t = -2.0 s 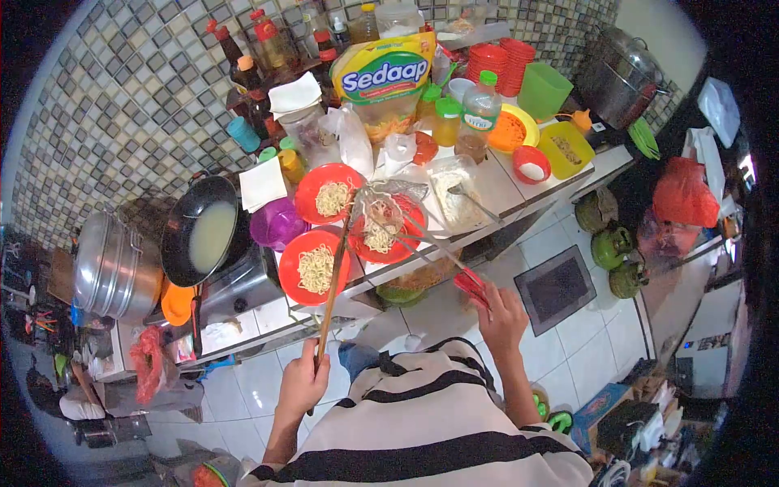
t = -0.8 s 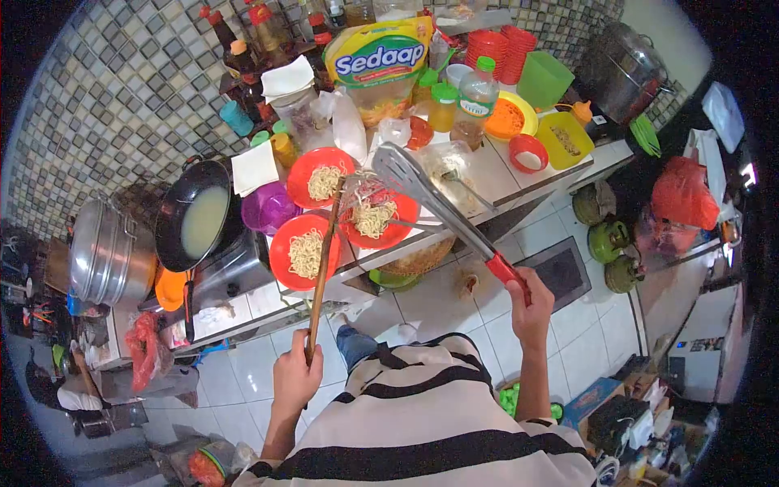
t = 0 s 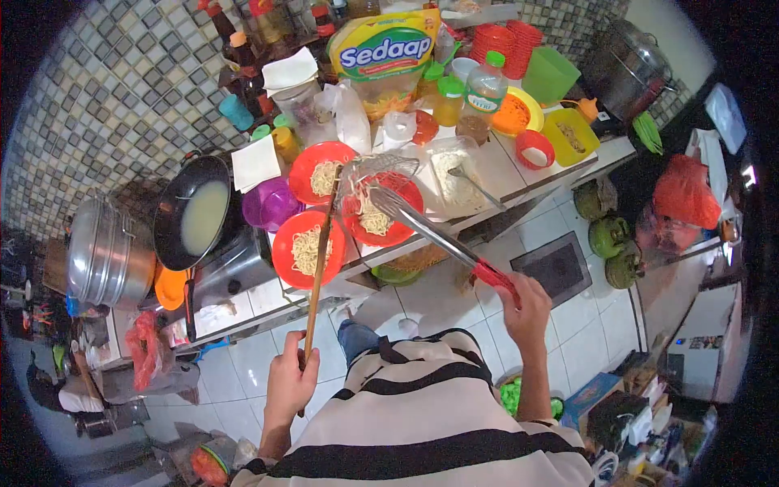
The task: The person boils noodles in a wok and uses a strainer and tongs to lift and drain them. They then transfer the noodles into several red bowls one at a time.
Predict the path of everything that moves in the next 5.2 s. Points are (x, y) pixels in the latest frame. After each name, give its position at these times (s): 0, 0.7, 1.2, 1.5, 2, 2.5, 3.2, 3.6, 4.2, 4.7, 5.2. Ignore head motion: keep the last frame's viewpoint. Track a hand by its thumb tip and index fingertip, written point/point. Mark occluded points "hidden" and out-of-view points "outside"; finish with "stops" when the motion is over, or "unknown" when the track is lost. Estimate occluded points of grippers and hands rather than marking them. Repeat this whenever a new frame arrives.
wire strainer with wooden handle: (332, 209) (337, 207) (346, 206) (348, 208) (340, 214) (333, 217) (351, 221) (361, 228) (349, 214) (332, 214) (316, 214)
metal tongs with red handle: (443, 240) (440, 238) (448, 233) (448, 236) (448, 242) (499, 206) (450, 217) (447, 217) (442, 224) (459, 221) (481, 222)
left hand: (315, 352)/(305, 339) (309, 353)/(299, 337) (311, 352)/(302, 335) (311, 353)/(301, 337) (305, 355)/(296, 340) (285, 349)/(283, 341) (268, 358)/(287, 349) (268, 366)/(291, 358) (249, 374)/(277, 363) (254, 366)/(275, 351) (286, 348)/(288, 337)
right hand: (499, 288)/(508, 278) (487, 282)/(499, 273) (491, 280)/(504, 269) (491, 283)/(504, 271) (501, 288)/(515, 278) (550, 267)/(556, 264) (496, 248)/(507, 234) (492, 245)/(501, 237) (494, 250)/(503, 243) (512, 256)/(526, 231) (544, 269)/(558, 252)

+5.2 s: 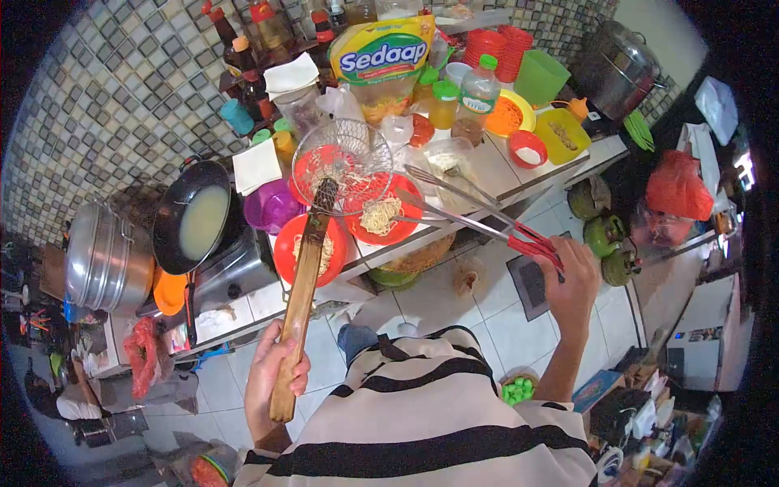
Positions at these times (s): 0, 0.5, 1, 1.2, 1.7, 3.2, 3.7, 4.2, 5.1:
metal tongs with red handle: (480, 214) (432, 213) (410, 225) (406, 231) (400, 228) (422, 223) (427, 216) (420, 210) (424, 220)
left hand: (292, 342)/(294, 332) (312, 344)/(310, 335) (315, 345)/(312, 339) (316, 344)/(313, 339) (316, 345)/(313, 341) (319, 347)/(317, 342) (320, 348)/(317, 344) (313, 348)/(310, 341) (316, 346)/(308, 332)
right hand: (542, 256)/(554, 240) (491, 258)/(504, 248) (455, 275)/(466, 276) (450, 284)/(459, 285) (452, 278)/(453, 288) (465, 278)/(473, 277) (473, 271)/(482, 269) (483, 254)/(494, 241) (490, 252)/(498, 239)

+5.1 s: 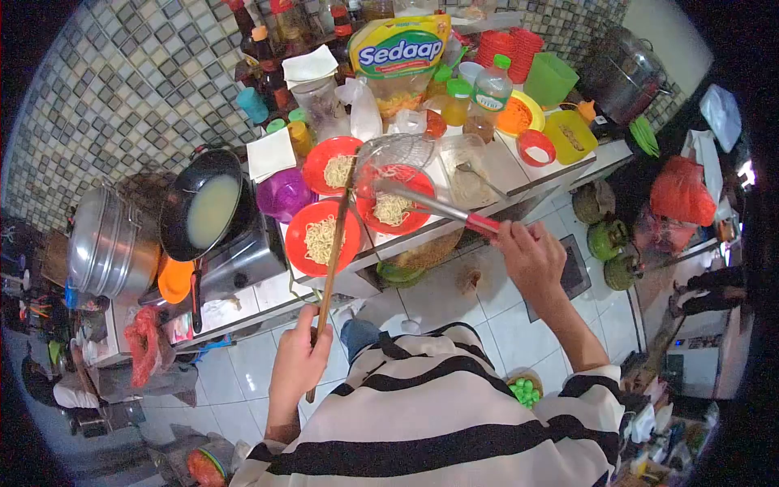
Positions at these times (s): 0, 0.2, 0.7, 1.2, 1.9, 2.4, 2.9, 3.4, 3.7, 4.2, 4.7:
metal tongs with red handle: (441, 207) (447, 186) (443, 203) (440, 206) (449, 204) (446, 208) (456, 211) (453, 215) (465, 214) (447, 223) (446, 219)
right hand: (503, 240)/(512, 227) (510, 234)/(519, 223) (503, 240)/(514, 229) (498, 245)/(509, 231) (502, 249)/(514, 235) (505, 250)/(517, 238) (506, 247)/(517, 246) (506, 247)/(510, 252) (517, 250)/(522, 254) (497, 257)/(503, 258) (497, 256)/(503, 258)

